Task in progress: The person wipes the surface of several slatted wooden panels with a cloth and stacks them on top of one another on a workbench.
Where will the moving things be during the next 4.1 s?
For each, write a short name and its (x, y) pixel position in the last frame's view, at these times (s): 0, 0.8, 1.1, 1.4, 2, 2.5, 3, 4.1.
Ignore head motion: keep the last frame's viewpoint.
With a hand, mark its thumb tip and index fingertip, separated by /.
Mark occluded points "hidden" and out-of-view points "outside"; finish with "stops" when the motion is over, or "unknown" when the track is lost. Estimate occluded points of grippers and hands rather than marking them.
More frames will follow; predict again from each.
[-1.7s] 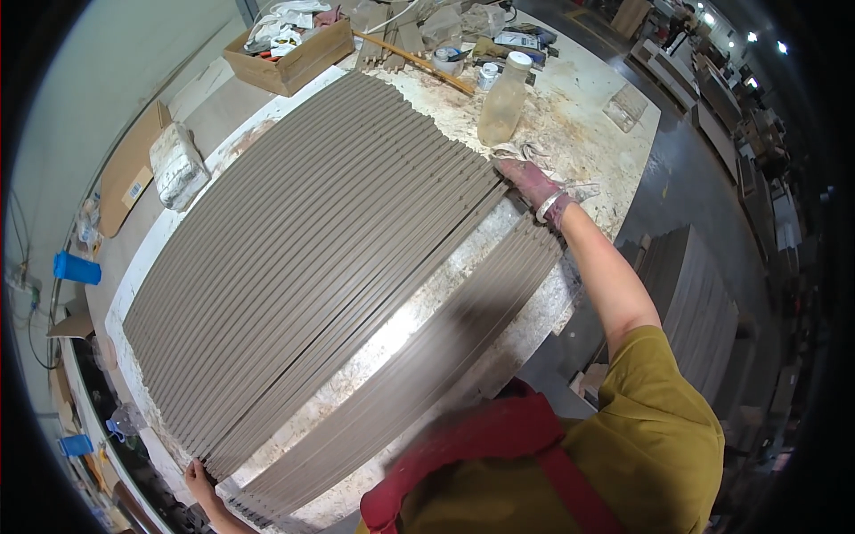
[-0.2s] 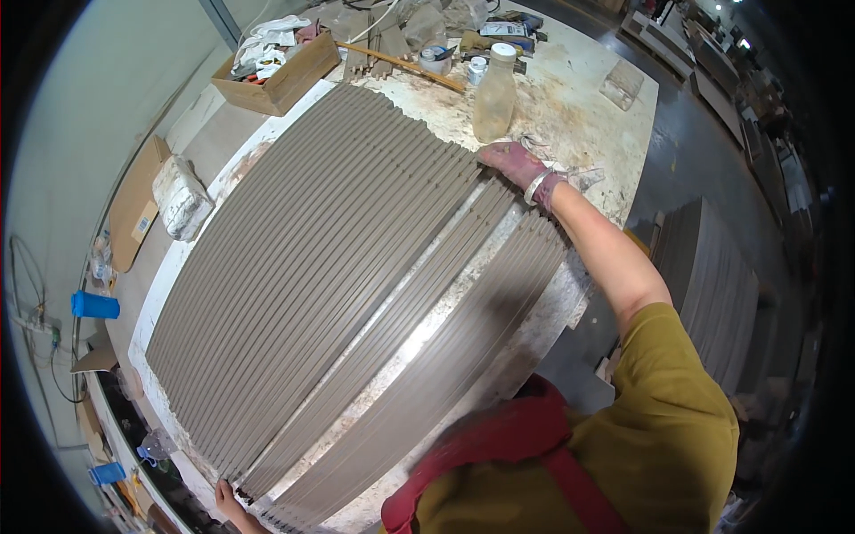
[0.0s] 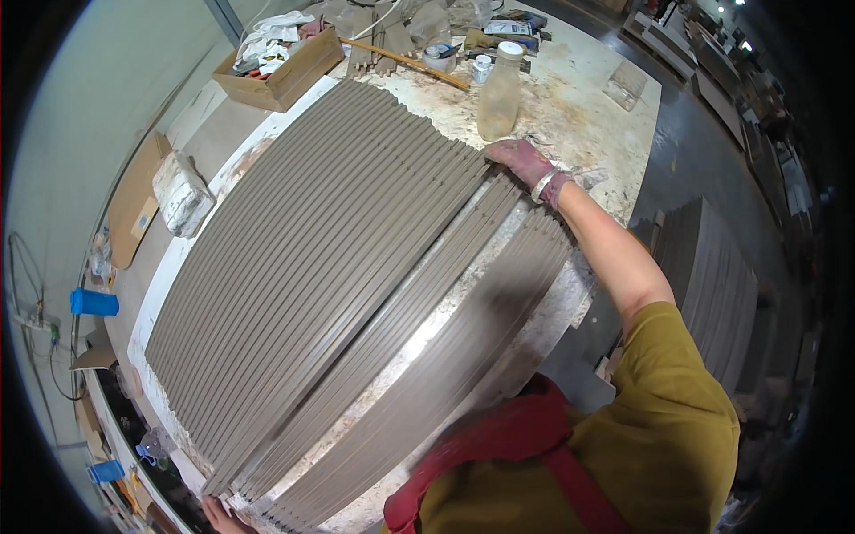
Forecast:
thin bunch of grey wooden slats: (345, 315) (291, 315) (203, 276) (146, 128) (383, 176) (349, 186) (365, 307) (363, 288)
right hand: (488, 153)/(486, 153) (363, 327)/(309, 259) (319, 254)/(269, 221) (356, 123)/(296, 19) unknown

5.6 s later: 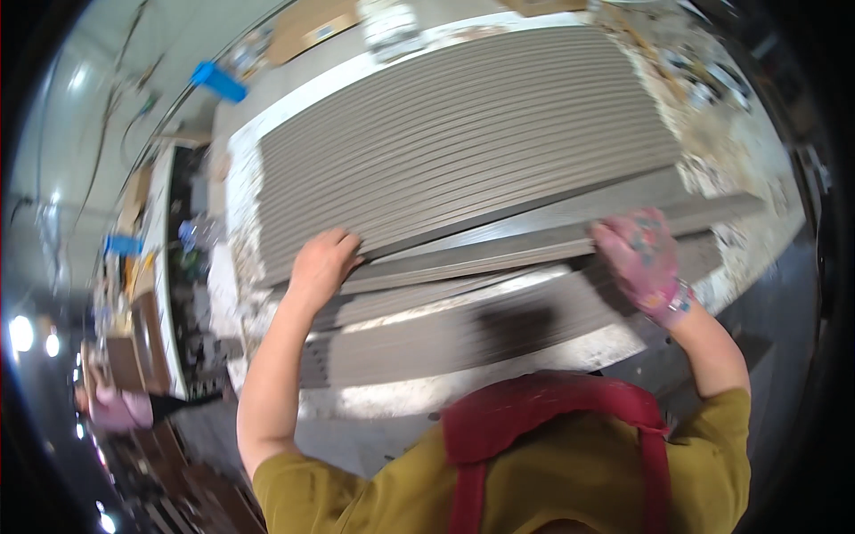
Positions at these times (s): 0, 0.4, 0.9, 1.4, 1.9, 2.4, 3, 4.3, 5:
thin bunch of grey wooden slats: (514, 248) (467, 237) (454, 235) (450, 230) (452, 229) (452, 229) hidden hidden hidden
wide bundle of grey wooden slats: (488, 330) (488, 330) (488, 330) (488, 330) (488, 330) (488, 330) (488, 330) (479, 305) (464, 307)
long grey wooden slat: (528, 222) (528, 222) (528, 222) (528, 222) (442, 266) (461, 261) (456, 287) hidden hidden
left hand: (358, 262)/(354, 248) (347, 255)/(333, 247) (452, 272)/(448, 254) (333, 298)/(317, 302) (302, 298)/(291, 314) (302, 293)/(296, 307) (269, 309)/(271, 305) (486, 357)/(463, 305) (280, 331)/(280, 319)
right hand: (612, 247)/(596, 227) (592, 204)/(582, 192) (570, 208)/(570, 191) (565, 208)/(563, 190) (651, 171)/(669, 149) (677, 180)/(686, 168) (701, 173)/(698, 167) (562, 256)/(559, 236) (610, 235)/(609, 219)

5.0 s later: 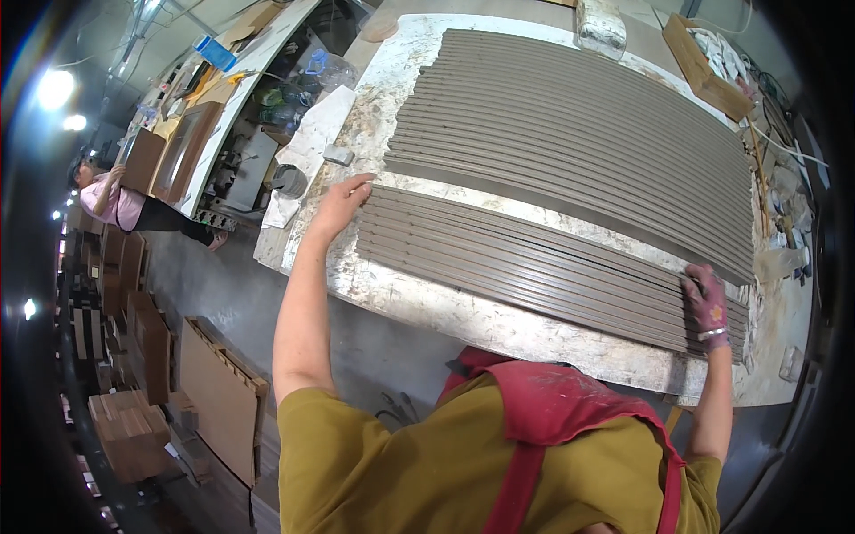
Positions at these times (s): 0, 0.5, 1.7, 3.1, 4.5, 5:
wide bundle of grey wooden slats: (550, 271) (553, 280) (588, 310) (608, 302) (561, 315) (592, 326)
left hand: (369, 188)/(372, 179) (371, 197)/(373, 189) (391, 182)/(391, 163) (505, 259)/(510, 233) (561, 350)/(604, 303) (552, 353)/(598, 302)
right hand: (687, 285)/(692, 273) (750, 310)/(755, 309) (757, 343)/(739, 342) (747, 327)/(744, 318) (648, 397)/(674, 347) (728, 382)/(736, 369)

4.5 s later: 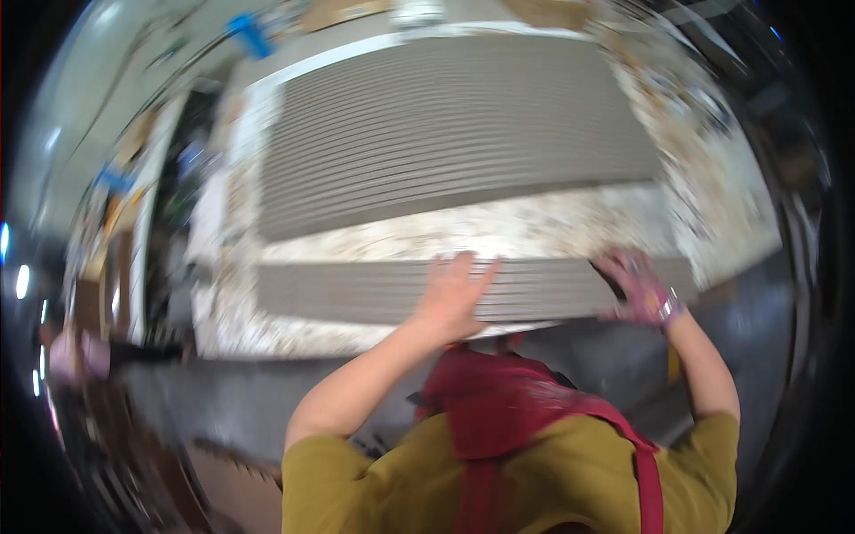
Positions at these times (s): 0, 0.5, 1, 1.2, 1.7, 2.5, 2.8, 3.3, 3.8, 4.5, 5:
wide bundle of grey wooden slats: (481, 290) (521, 285) (506, 306) (511, 315) (521, 394) (587, 375) (566, 368) (539, 347) (541, 347) (501, 349) (462, 246)
left hand: (482, 321)/(495, 258) (473, 327)/(487, 260) (470, 342)/(486, 282) (473, 348)/(499, 292) (530, 445)/(587, 420) (558, 389)/(600, 430) (561, 334)/(596, 389) (548, 306)/(584, 358) (560, 301)/(585, 349) (415, 395)/(426, 441) (336, 251)/(366, 281)
right hand: (603, 319)/(601, 260) (687, 258)/(691, 242) (684, 287)/(674, 275) (689, 309)/(676, 298) (654, 494)/(653, 482) outside (439, 528)/(445, 512) (380, 466)/(401, 462) (415, 463)/(404, 437) (386, 440)/(364, 402) (310, 320)/(312, 346)

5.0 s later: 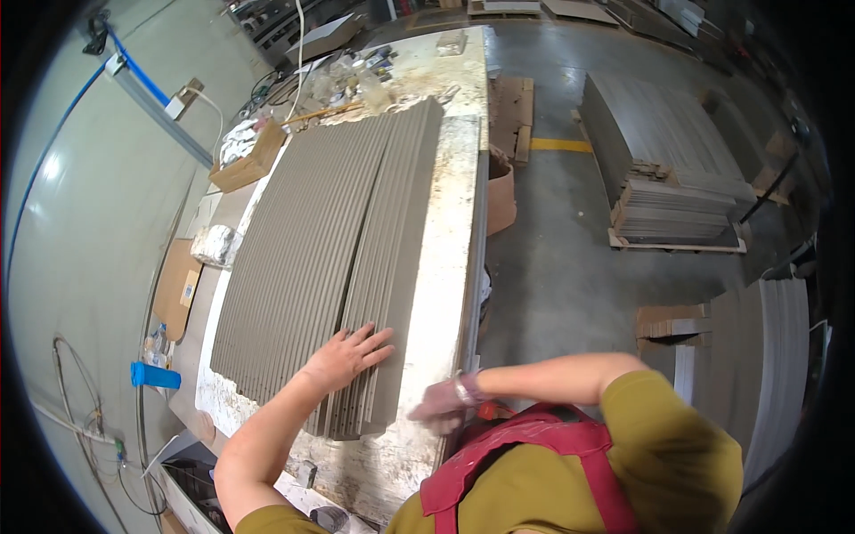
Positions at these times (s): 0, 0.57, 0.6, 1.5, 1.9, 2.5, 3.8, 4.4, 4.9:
wide bundle of grey wooden slats: (391, 260) (400, 229) (404, 227) (407, 211) (387, 198) stops
long grey wooden slat: hidden hidden hidden hidden hidden (338, 222) (331, 222) (332, 213) (308, 183)
left hand: (357, 360)/(391, 345) (392, 386)/(361, 352) (390, 391)/(352, 360) (348, 492)/(353, 493) (324, 490)/(330, 484) (274, 453)/(283, 460) (281, 467)/(282, 476) (271, 452)/(268, 459) (195, 475)/(196, 481)
right hand: (410, 418)/(435, 426) (461, 105)/(460, 113) (462, 94)/(462, 102) (429, 103)/(429, 115) (414, 109)/(414, 119) (365, 111)/(377, 122) (363, 117)/(367, 122) (364, 116)/(365, 120) (355, 98)/(358, 103)

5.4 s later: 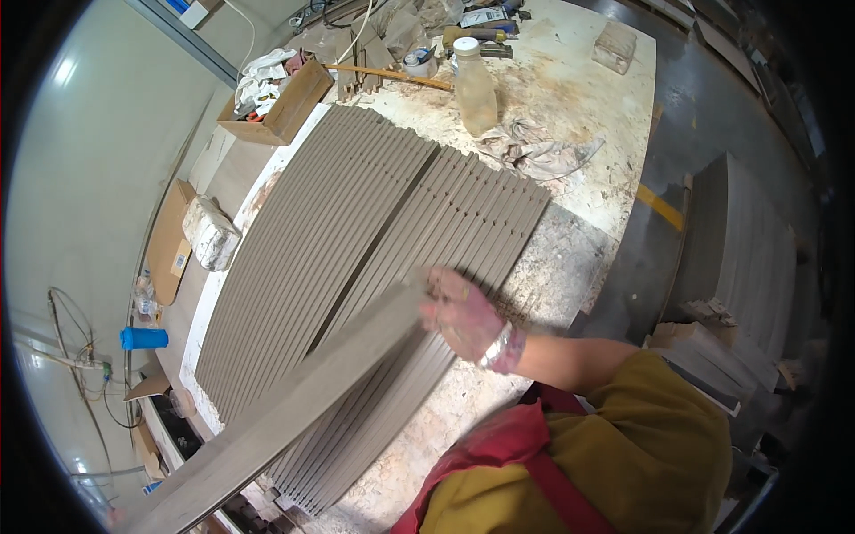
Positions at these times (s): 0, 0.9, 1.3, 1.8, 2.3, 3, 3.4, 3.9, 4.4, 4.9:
long grey wooden slat: (305, 398) (494, 377) (459, 360) (453, 362) hidden hidden hidden hidden hidden hidden
bunch of grey wooden slats: hidden hidden hidden (306, 300) (317, 275) (308, 256) (286, 254) stops
pair of long grey wooden slats: hidden hidden hidden hidden hidden (303, 250) (305, 251) (299, 251) (299, 249) (217, 247)
right hand: (420, 311)/(411, 276) (533, 346)/(523, 309) (497, 344)/(469, 305) (423, 209)/(410, 170) (390, 99)/(396, 114) (390, 98)/(402, 113) (386, 96)/(402, 112) (382, 104)/(403, 114) (382, 100)/(400, 109) (364, 92)/(366, 94)

